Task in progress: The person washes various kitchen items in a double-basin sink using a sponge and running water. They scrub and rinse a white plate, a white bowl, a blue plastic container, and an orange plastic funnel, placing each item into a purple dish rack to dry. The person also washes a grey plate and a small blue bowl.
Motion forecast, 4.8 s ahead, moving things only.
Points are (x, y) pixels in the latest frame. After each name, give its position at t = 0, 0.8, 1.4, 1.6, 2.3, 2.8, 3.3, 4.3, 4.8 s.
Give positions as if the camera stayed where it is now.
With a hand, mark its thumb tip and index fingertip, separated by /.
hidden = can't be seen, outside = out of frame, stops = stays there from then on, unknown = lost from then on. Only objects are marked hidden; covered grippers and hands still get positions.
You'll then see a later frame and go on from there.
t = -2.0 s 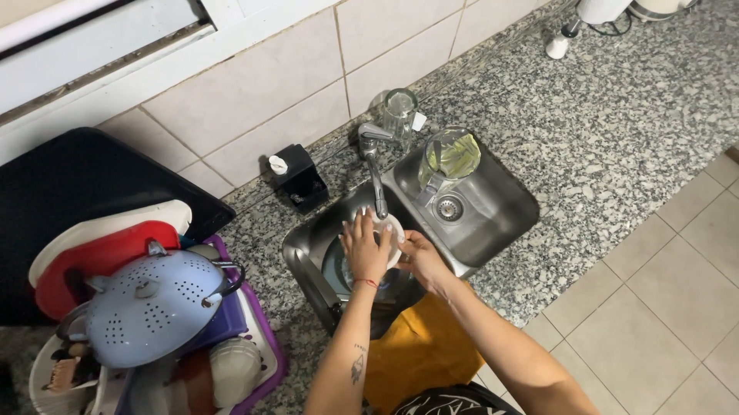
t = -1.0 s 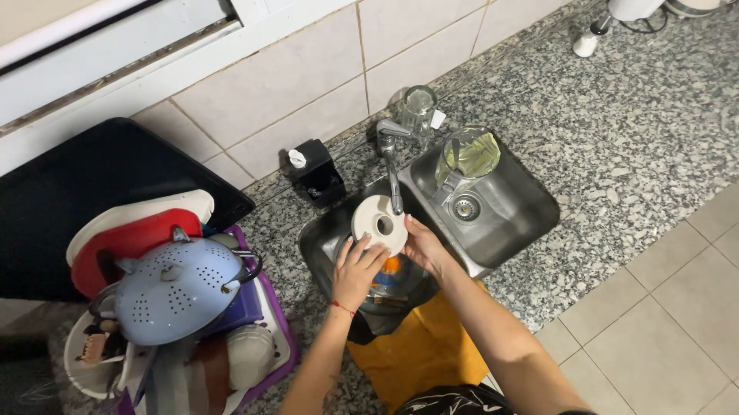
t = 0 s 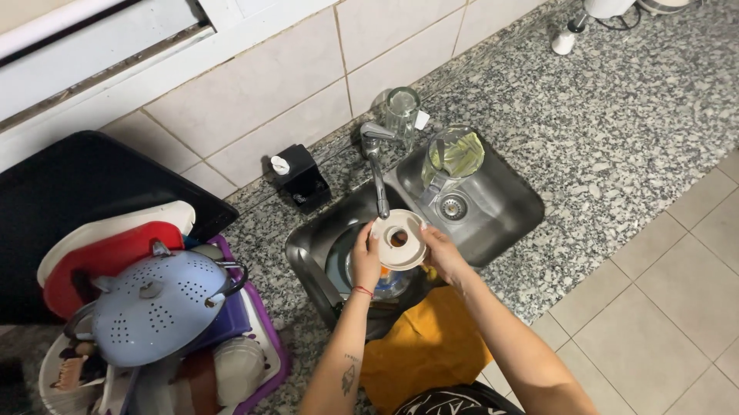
white round lid with center hole: (398, 240) (375, 243) (374, 234) (393, 245) (370, 228) (371, 230) (405, 237) (386, 273) (357, 275)
left hand: (372, 235)/(370, 221) (355, 253)/(345, 242) (361, 219)/(378, 221) (383, 223)/(393, 228) (350, 233)/(358, 225) (360, 296)/(358, 288) (364, 348)/(367, 338) (370, 327)/(360, 314) (344, 295)/(333, 289)
right hand: (419, 227)/(413, 231) (392, 237)/(398, 222) (377, 233)/(375, 220) (387, 211)/(390, 208) (377, 239)/(373, 225) (386, 245)/(385, 228) (417, 261)/(411, 262) (405, 282)/(406, 282) (382, 281)/(380, 275)

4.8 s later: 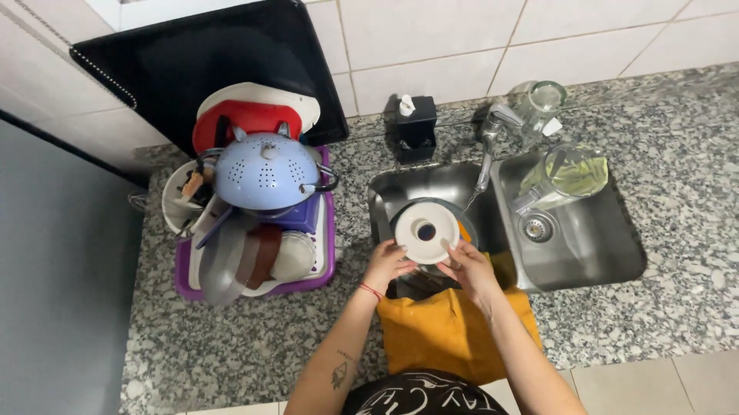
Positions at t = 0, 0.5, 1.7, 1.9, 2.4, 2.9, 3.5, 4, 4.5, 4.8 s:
white round lid with center hole: (426, 233) (364, 156) stops
blue plastic strainer ring: (439, 243) (439, 243) (453, 237) (452, 234) (451, 235) (451, 233) (456, 201) (475, 213) (466, 217) (457, 198)
yellow sponge: hidden hidden (466, 274) (467, 270) (467, 272) (467, 273) (482, 247) (474, 234) (465, 220) (460, 210)
left hand: (408, 243)/(398, 236) (366, 177)/(356, 176) (432, 234)/(427, 228) (430, 233)/(426, 227) (424, 242)/(423, 239) (431, 242)/(424, 243) (443, 202)/(434, 204) (473, 191)/(473, 199) (461, 195)/(463, 209) (438, 177)/(443, 200)
right hand: (450, 246)/(448, 242) (474, 268)/(480, 256) (462, 253)/(469, 251) (464, 246)/(471, 247) (466, 248)/(471, 250) (463, 250)/(468, 252) (485, 232)/(486, 232) (473, 204)/(472, 202) (465, 204)/(467, 203) (463, 215)/(462, 212)

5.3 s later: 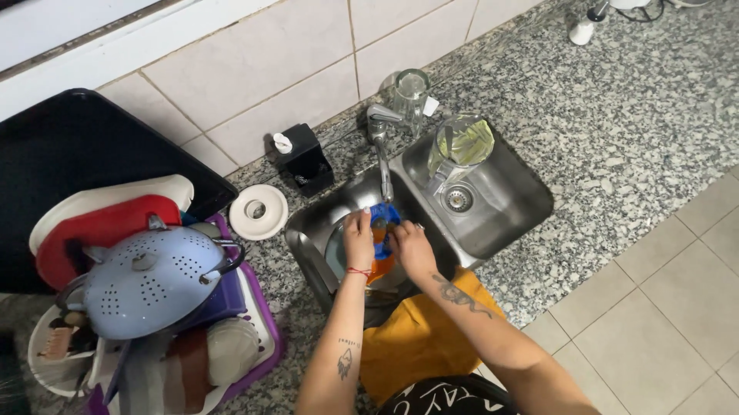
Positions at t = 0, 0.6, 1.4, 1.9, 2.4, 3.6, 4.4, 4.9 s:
blue plastic strainer ring: (380, 225) (389, 221) (379, 227) (367, 223) (389, 212) (394, 215) (387, 223) (398, 204)
yellow sponge: (386, 237) (386, 219) hidden hidden hidden hidden hidden (403, 253)
left hand: (364, 206)/(369, 220) (381, 219)/(381, 206) (364, 208)/(387, 207) (337, 208)/(360, 204) (389, 209)/(380, 193) (389, 221)/(377, 198) (391, 223)/(386, 198) (376, 241)/(369, 218)
right hand: (389, 234)/(393, 230) (398, 202)/(394, 210) (389, 200)/(394, 194) (392, 234)/(399, 233) (401, 211)/(394, 207) (413, 210)/(405, 206) (399, 213)/(392, 211) (424, 198)/(414, 196)

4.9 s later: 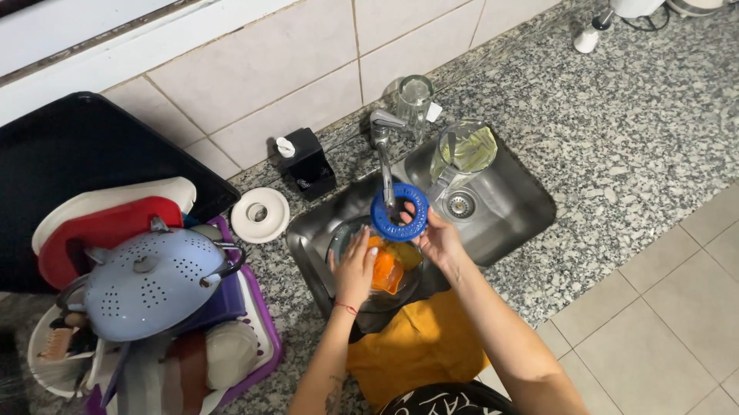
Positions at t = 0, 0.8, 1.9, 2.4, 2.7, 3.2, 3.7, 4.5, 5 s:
blue plastic strainer ring: (400, 212) (393, 222) (366, 237) (390, 237) (381, 259) (252, 218) stops
orange plastic funnel-shaped juicer: (385, 270) (385, 270) (385, 270) (385, 270) (385, 270) (385, 270) (367, 248) (377, 218) (378, 229)
yellow sponge: (403, 254) (403, 254) (403, 254) (403, 254) (403, 254) (397, 258) (392, 261) (385, 265) (394, 217)
left hand: (376, 248)/(370, 225) (374, 229)/(371, 223) (343, 234)/(341, 230) (370, 248)/(364, 233) (377, 278)/(375, 251) (271, 220)/(271, 205) (331, 240)/(312, 218) (374, 208)/(366, 213) (376, 212)/(376, 218)
right hand: (425, 205)/(416, 203) (400, 253)/(396, 243) (390, 233)/(392, 220) (414, 243)/(409, 226) (397, 248)/(388, 234) (401, 256)/(400, 245) (372, 254)/(380, 236) (389, 268)/(386, 263) (398, 228)/(391, 220)

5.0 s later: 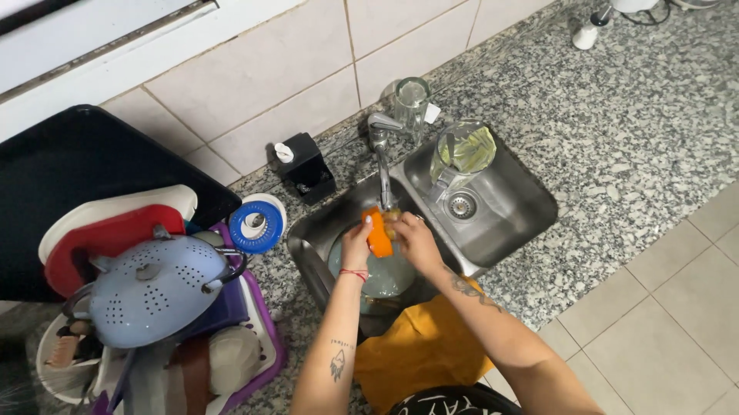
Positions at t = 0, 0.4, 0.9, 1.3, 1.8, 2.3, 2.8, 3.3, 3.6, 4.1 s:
orange plastic funnel-shaped juicer: (376, 232) (374, 230) (378, 227) (384, 229) (387, 227) (378, 226) (387, 235) (384, 223) (363, 223) (373, 221)
yellow sponge: (391, 220) (394, 221) (414, 213) (376, 202) stops
left hand: (375, 215)/(375, 221) (358, 216)/(363, 220) (359, 219)/(361, 217) (384, 244)/(377, 226) (374, 232)/(370, 220) (361, 219)/(360, 215) (393, 206)/(400, 201) (385, 219)/(377, 201) (353, 220)/(347, 206) (360, 209)/(353, 201)
right hand: (397, 230)/(390, 223) (399, 232)/(398, 226) (407, 218)/(412, 219) (394, 212)/(396, 214) (380, 221)/(374, 223) (374, 220)/(380, 226) (391, 229)/(390, 223) (392, 214)/(384, 222) (366, 218)/(370, 216) (376, 228)/(379, 215)

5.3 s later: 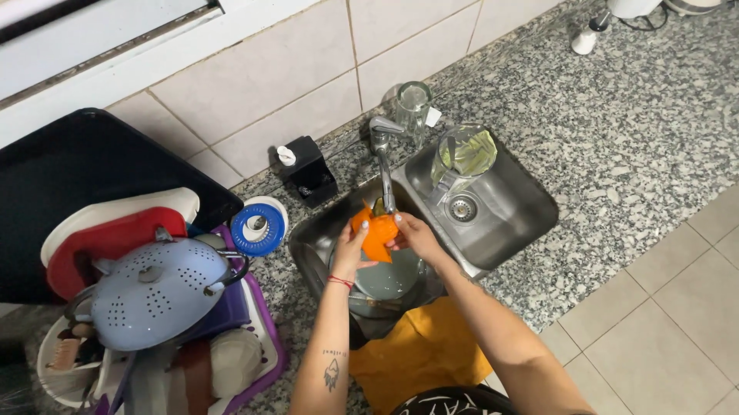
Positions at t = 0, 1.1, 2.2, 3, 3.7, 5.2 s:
orange plastic funnel-shaped juicer: (376, 234) (374, 222) (399, 232) (398, 240) (383, 274) (255, 226)
left hand: (369, 218)/(353, 217) (369, 218)/(358, 212) (381, 255)/(384, 246) (362, 318)/(365, 312) (369, 322)/(359, 302) (273, 242)/(274, 239)
right hand: (390, 219)/(388, 218) (389, 222)/(390, 216) (417, 227)/(411, 219) (406, 250)/(408, 227) (399, 260)/(390, 262) (423, 270)/(429, 260)

